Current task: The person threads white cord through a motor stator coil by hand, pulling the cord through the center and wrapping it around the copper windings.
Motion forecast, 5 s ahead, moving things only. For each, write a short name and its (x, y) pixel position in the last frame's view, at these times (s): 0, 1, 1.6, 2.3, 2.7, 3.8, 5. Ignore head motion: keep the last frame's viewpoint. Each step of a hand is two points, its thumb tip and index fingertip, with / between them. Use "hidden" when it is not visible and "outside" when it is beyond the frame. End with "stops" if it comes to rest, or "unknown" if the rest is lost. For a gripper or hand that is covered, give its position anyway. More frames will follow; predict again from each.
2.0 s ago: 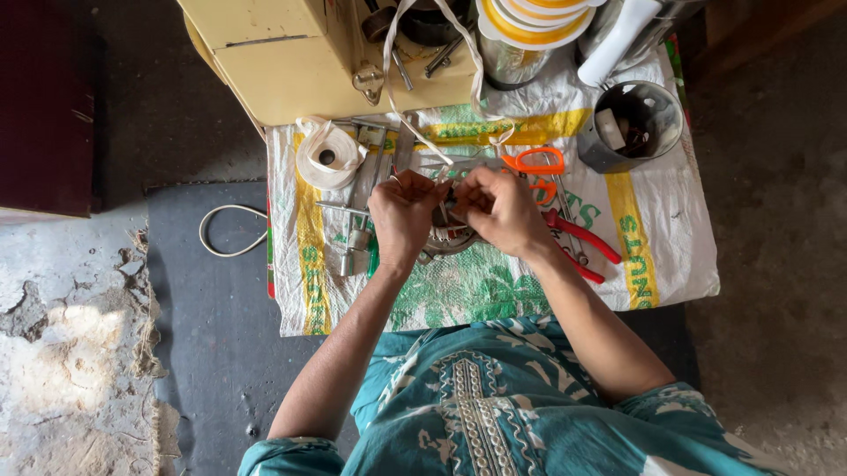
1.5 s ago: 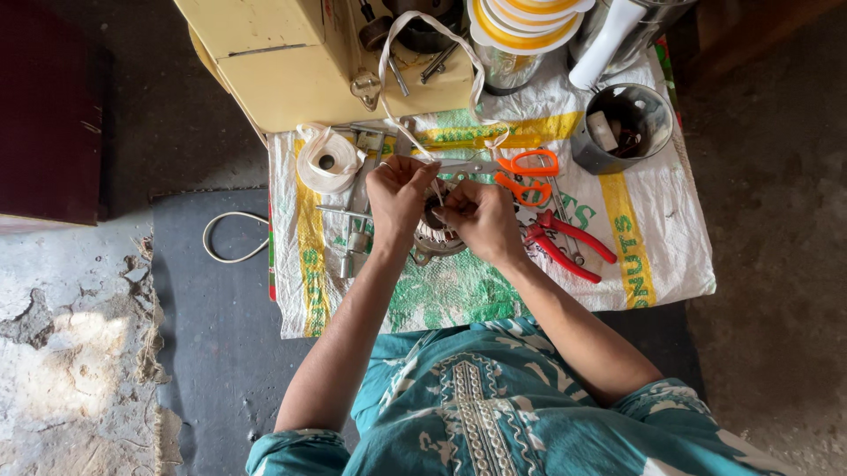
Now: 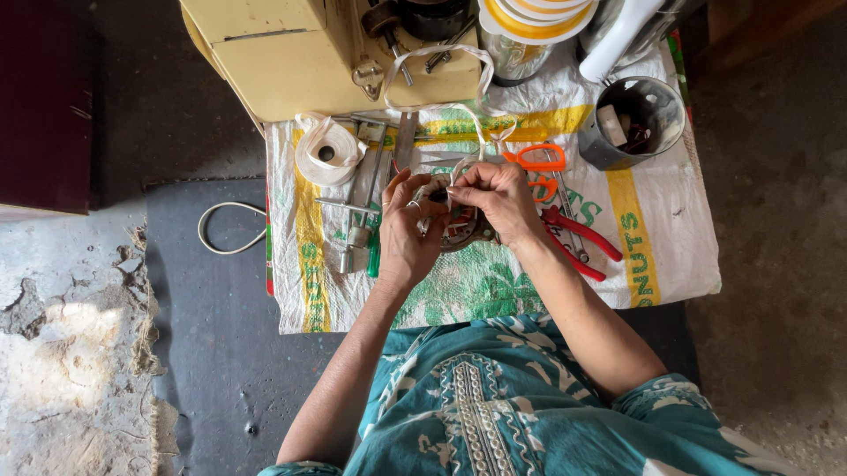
right hand: (451, 192)/(454, 195) (453, 201)/(462, 188) (459, 197)/(475, 181) (458, 199)/(473, 183) (458, 199)/(471, 184) (456, 211)/(458, 189) (464, 206)/(460, 186)

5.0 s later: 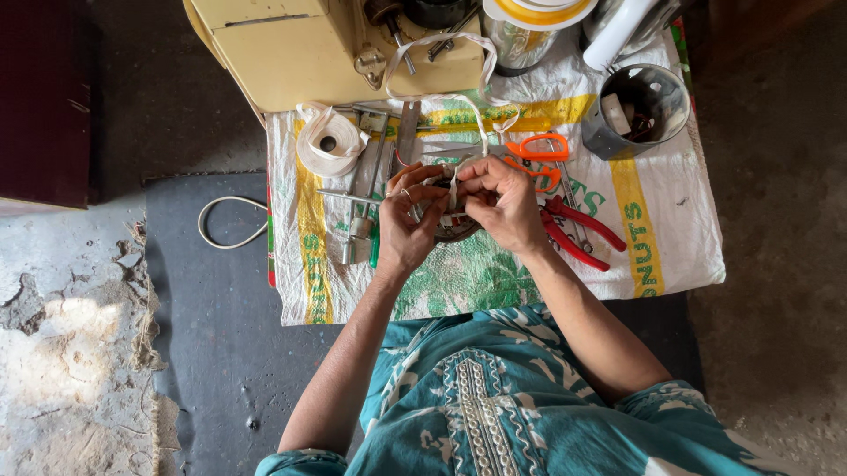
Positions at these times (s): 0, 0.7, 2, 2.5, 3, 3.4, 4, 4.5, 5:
white cloth cord: (472, 106) (475, 108) (476, 108) (474, 105) (426, 112) (405, 115) (432, 132) (445, 101) (494, 96)
left hand: (442, 205)/(449, 194) (446, 205)/(449, 195) (459, 222)/(451, 201) (451, 215)/(448, 201) (451, 193)/(444, 187) (445, 155)/(443, 164) (435, 120)/(433, 125) (450, 38)/(449, 47) (476, 45)/(454, 61)
right hand: (467, 198)/(462, 178) (462, 201)/(459, 182) (465, 198)/(466, 183) (458, 203)/(461, 179) (458, 151)/(468, 119) (475, 137)/(478, 124) (451, 191)/(450, 187) (450, 204)/(452, 194) (460, 199)/(459, 190)

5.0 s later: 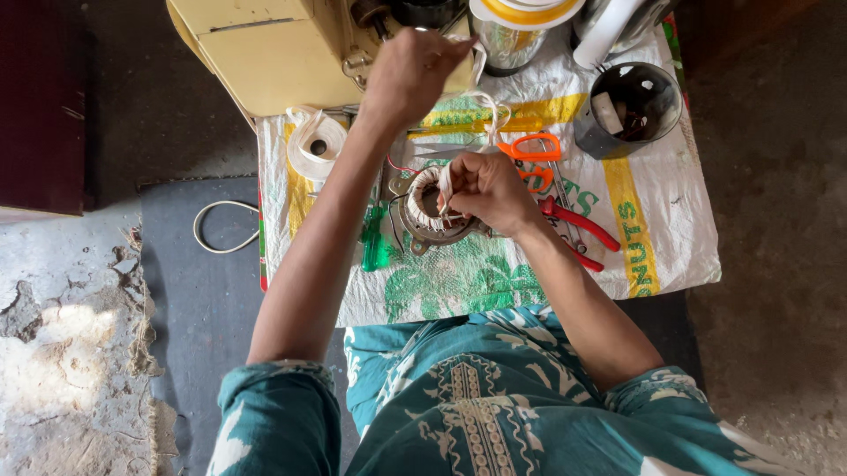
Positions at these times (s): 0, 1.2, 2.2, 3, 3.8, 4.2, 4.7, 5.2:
left hand: (467, 50)/(445, 66) (435, 204)/(439, 195) (434, 202)/(436, 191) (435, 196)/(436, 193) (436, 190)/(431, 155) (437, 194)/(435, 165) (440, 201)/(438, 178) (436, 224)/(442, 206)

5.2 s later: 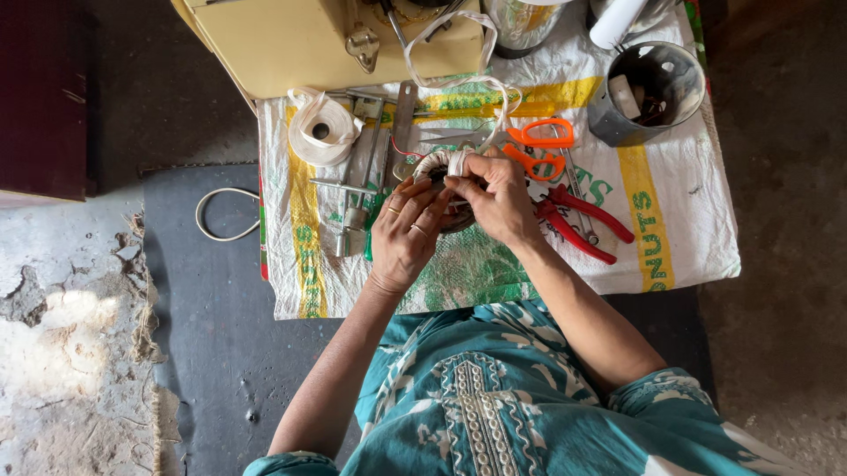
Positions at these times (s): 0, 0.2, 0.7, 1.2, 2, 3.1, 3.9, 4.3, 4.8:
motor stator with copper windings: (447, 189) (445, 187) (446, 187) (445, 187) (447, 176) stops
left hand: (438, 211)/(444, 192) (436, 216)/(447, 196) (440, 215)/(449, 200) (442, 224)/(451, 205) (442, 206)/(451, 189) (447, 201)/(454, 184) (453, 200)/(459, 182) (455, 202)/(459, 190) (453, 215)/(460, 194)
right hand: (446, 181)/(449, 180) (447, 180)/(452, 180) (448, 178)/(454, 186) (449, 184)/(456, 186) (455, 169)/(468, 182) (460, 172)/(469, 176) (466, 206)/(472, 200) (465, 203)/(476, 201) (467, 216)/(466, 203)

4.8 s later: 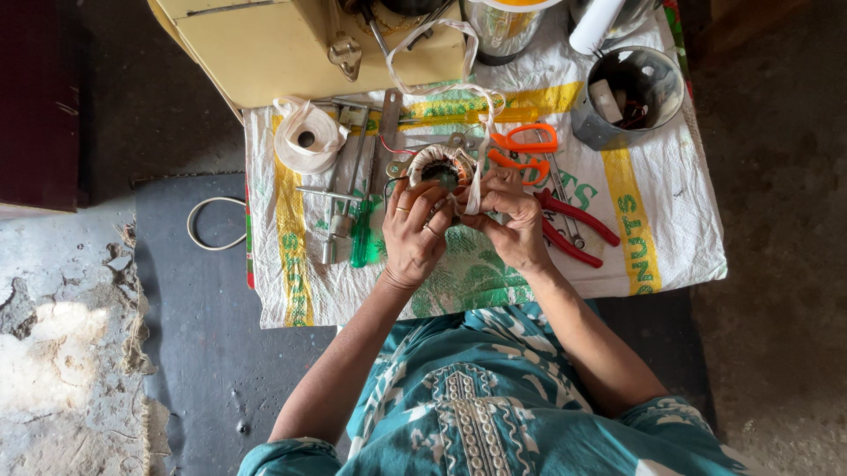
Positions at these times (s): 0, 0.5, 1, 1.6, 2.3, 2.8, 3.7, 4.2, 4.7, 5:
white cloth cord: (474, 89) (476, 91) (478, 88) (481, 88) (479, 91) (452, 154) (492, 267) (485, 263) stops
left hand: (446, 220)/(452, 199) (440, 217)/(452, 200) (438, 190)/(437, 187) (441, 190)/(439, 181) (441, 213)/(449, 206) (444, 226)/(451, 200) (438, 223)/(449, 196) (439, 220)/(452, 197) (450, 218)/(447, 213) (458, 210)/(453, 209)
right hand: (459, 220)/(458, 207) (461, 220)/(462, 211) (470, 199)/(462, 173) (462, 187)/(459, 173) (474, 193)/(464, 169) (533, 244)/(525, 222) (465, 202)/(453, 216) (464, 207)/(465, 223) (457, 212)/(454, 223) (460, 213)/(456, 219)

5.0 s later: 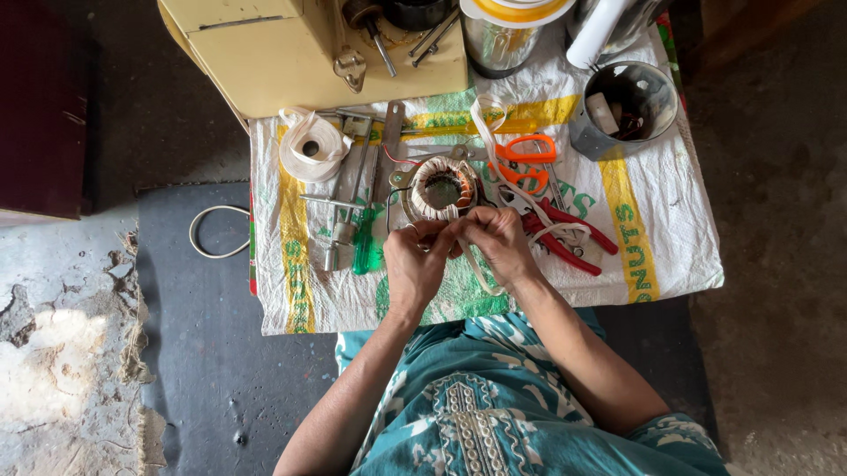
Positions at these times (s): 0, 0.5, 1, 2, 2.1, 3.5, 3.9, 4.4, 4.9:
left hand: (455, 224)/(450, 224) (450, 221)/(447, 228) (436, 222)/(444, 199) (439, 220)/(443, 208) (440, 218)/(442, 204) (446, 214)/(455, 200) (443, 209)/(449, 207) (444, 220)/(455, 201) (445, 227)/(452, 205)
right hand: (457, 227)/(453, 233) (454, 228)/(450, 234) (453, 230)/(453, 240) (455, 224)/(455, 237) (455, 223)/(454, 237) (461, 217)/(459, 230) (462, 218)/(464, 231) (462, 223)/(464, 237) (459, 249)/(465, 252)

